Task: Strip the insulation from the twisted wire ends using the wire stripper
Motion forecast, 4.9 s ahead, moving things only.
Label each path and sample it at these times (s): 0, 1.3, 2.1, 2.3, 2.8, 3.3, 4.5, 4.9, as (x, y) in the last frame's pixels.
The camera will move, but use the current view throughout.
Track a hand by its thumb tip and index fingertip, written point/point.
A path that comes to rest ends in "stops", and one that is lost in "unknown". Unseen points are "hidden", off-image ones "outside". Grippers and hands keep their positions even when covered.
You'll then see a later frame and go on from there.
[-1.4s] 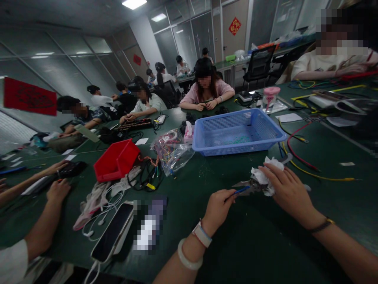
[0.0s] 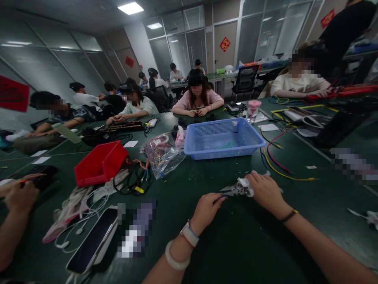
left hand: (225, 198)/(228, 200) (224, 199)/(228, 198) (224, 197)/(229, 201) (225, 199)/(231, 203) (224, 199)/(229, 203) (225, 201)/(231, 202) (235, 209)/(233, 204) (235, 208)/(233, 204)
right hand: (251, 182)/(247, 180) (250, 180)/(244, 175) (249, 177)/(245, 173) (250, 177)/(244, 172) (251, 179)/(241, 171) (250, 178)/(245, 175) (250, 188)/(238, 173) (248, 188)/(239, 178)

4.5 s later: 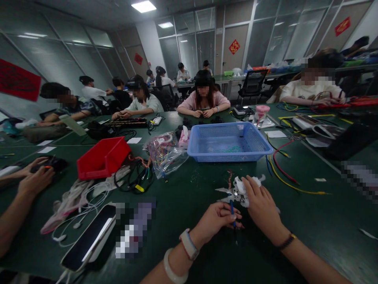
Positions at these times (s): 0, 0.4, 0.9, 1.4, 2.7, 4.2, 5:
wire stripper wrapped in white tissue: (239, 192) (238, 193) (241, 193) (250, 198) (258, 160) (244, 191) (248, 191)
blue wire with twisted copper ends: (232, 206) (232, 206) (234, 206) (235, 204) (224, 190) (225, 196) (230, 202)
left hand: (239, 218)/(236, 213) (238, 217)/(236, 213) (240, 219)/(239, 214) (238, 217)/(241, 212) (227, 203)/(227, 200) (227, 203)/(230, 202) (233, 211)/(235, 208)
right hand: (254, 197)/(242, 180) (252, 196)/(243, 185) (253, 194)/(247, 188) (255, 200)/(248, 199) (258, 155)/(252, 159) (256, 195)/(248, 183) (258, 196)/(251, 186)

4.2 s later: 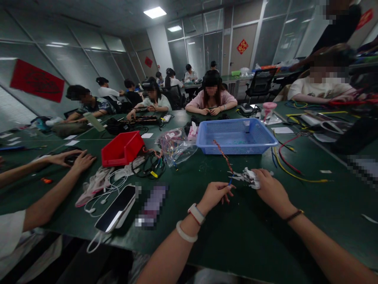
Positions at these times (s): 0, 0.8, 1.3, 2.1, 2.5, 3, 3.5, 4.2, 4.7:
wire stripper wrapped in white tissue: (249, 178) (252, 178) (254, 180) (258, 202) (257, 203) stops
blue wire with twisted copper ends: (230, 181) (235, 186) (236, 182) (236, 184) (237, 183) (239, 184) (242, 187) stops
left hand: (232, 187)/(235, 187) (238, 193)/(240, 192) (237, 191)/(237, 190) (232, 189)/(234, 193) (233, 186)/(235, 193) (235, 189)/(238, 196) (239, 193)/(242, 198) (237, 190)/(240, 196) (236, 192)/(242, 194)
right hand: (259, 182)/(252, 172) (262, 183)/(255, 174) (261, 185)/(254, 179) (261, 215)/(257, 214) (263, 216)/(259, 224) (262, 211)/(257, 224) (263, 214)/(248, 215) (261, 211)/(251, 214) (261, 210)/(257, 220)

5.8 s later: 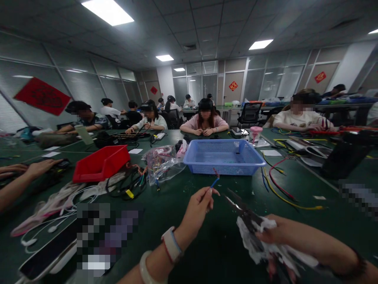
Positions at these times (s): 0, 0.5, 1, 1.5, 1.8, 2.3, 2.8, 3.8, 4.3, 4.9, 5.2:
wire stripper wrapped in white tissue: (254, 223) (246, 203) (246, 210) (245, 207) (245, 209) (242, 209) (243, 210) (245, 212) (244, 212) stops
blue wire with twisted copper ends: (214, 183) (225, 207) (228, 213) stops
left hand: (212, 189)/(218, 194) (220, 210)/(224, 220) (222, 215)/(228, 225) (222, 214)/(228, 223) (223, 215)/(228, 223) (222, 214)/(227, 223) (221, 213)/(225, 221) (216, 219)/(221, 217) (215, 218)/(220, 212) (217, 220)/(223, 223) (219, 218)/(224, 225)
right hand: (256, 234)/(250, 240) (254, 210)/(244, 188) (254, 213)/(246, 193) (252, 215)/(244, 192) (252, 215)/(242, 192) (252, 219)/(238, 194) (254, 216)/(240, 196) (251, 213)/(243, 199) (250, 215)/(242, 198) (250, 216)/(239, 194) (252, 216)/(241, 194)

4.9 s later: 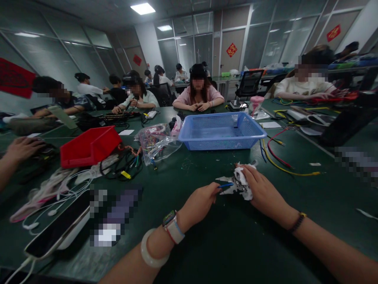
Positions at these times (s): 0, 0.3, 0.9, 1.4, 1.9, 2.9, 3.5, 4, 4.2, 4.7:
blue wire with twisted copper ends: (226, 186) (226, 186) (226, 186) (227, 186) (227, 187) (224, 186) (225, 186) (228, 189) (229, 191) (230, 196)
left hand: (216, 193)/(221, 194) (218, 191)/(223, 196) (220, 191)/(226, 197) (221, 189)/(226, 197) (222, 189)/(226, 197) (221, 190)/(226, 197) (222, 191)/(227, 197) (224, 194)/(231, 199) (229, 199)/(233, 202) (235, 208)/(238, 206)
right hand: (248, 186)/(238, 167) (250, 186)/(239, 167) (251, 184)/(241, 172) (251, 185)/(241, 170) (251, 184)/(240, 169) (248, 179)/(246, 176) (252, 180)/(245, 173) (253, 181)/(242, 169) (254, 183)/(241, 169) (251, 182)/(243, 174)

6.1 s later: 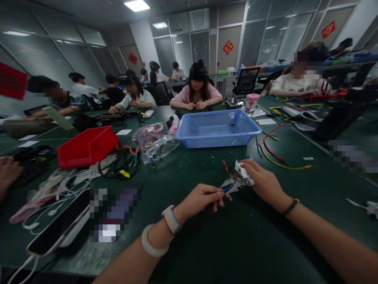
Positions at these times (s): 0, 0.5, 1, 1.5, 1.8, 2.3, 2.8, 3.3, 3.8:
wire stripper wrapped in white tissue: (243, 176) (243, 176) (243, 176) (244, 177) (246, 174) (263, 154) (253, 112) (245, 108) (253, 155)
left hand: (226, 195)/(230, 198) (224, 193)/(229, 197) (224, 191)/(229, 196) (225, 195)/(230, 199) (226, 193)/(229, 200) (223, 189)/(227, 193) (220, 187)/(228, 193) (224, 192)/(229, 200) (223, 190)/(232, 200)
right hand: (249, 175)/(239, 167) (248, 177)/(239, 166) (248, 177)/(239, 166) (248, 174)/(244, 170) (251, 170)/(249, 167) (272, 155)/(269, 151) (265, 107)/(262, 106) (254, 105)/(254, 104) (249, 158)/(249, 156)

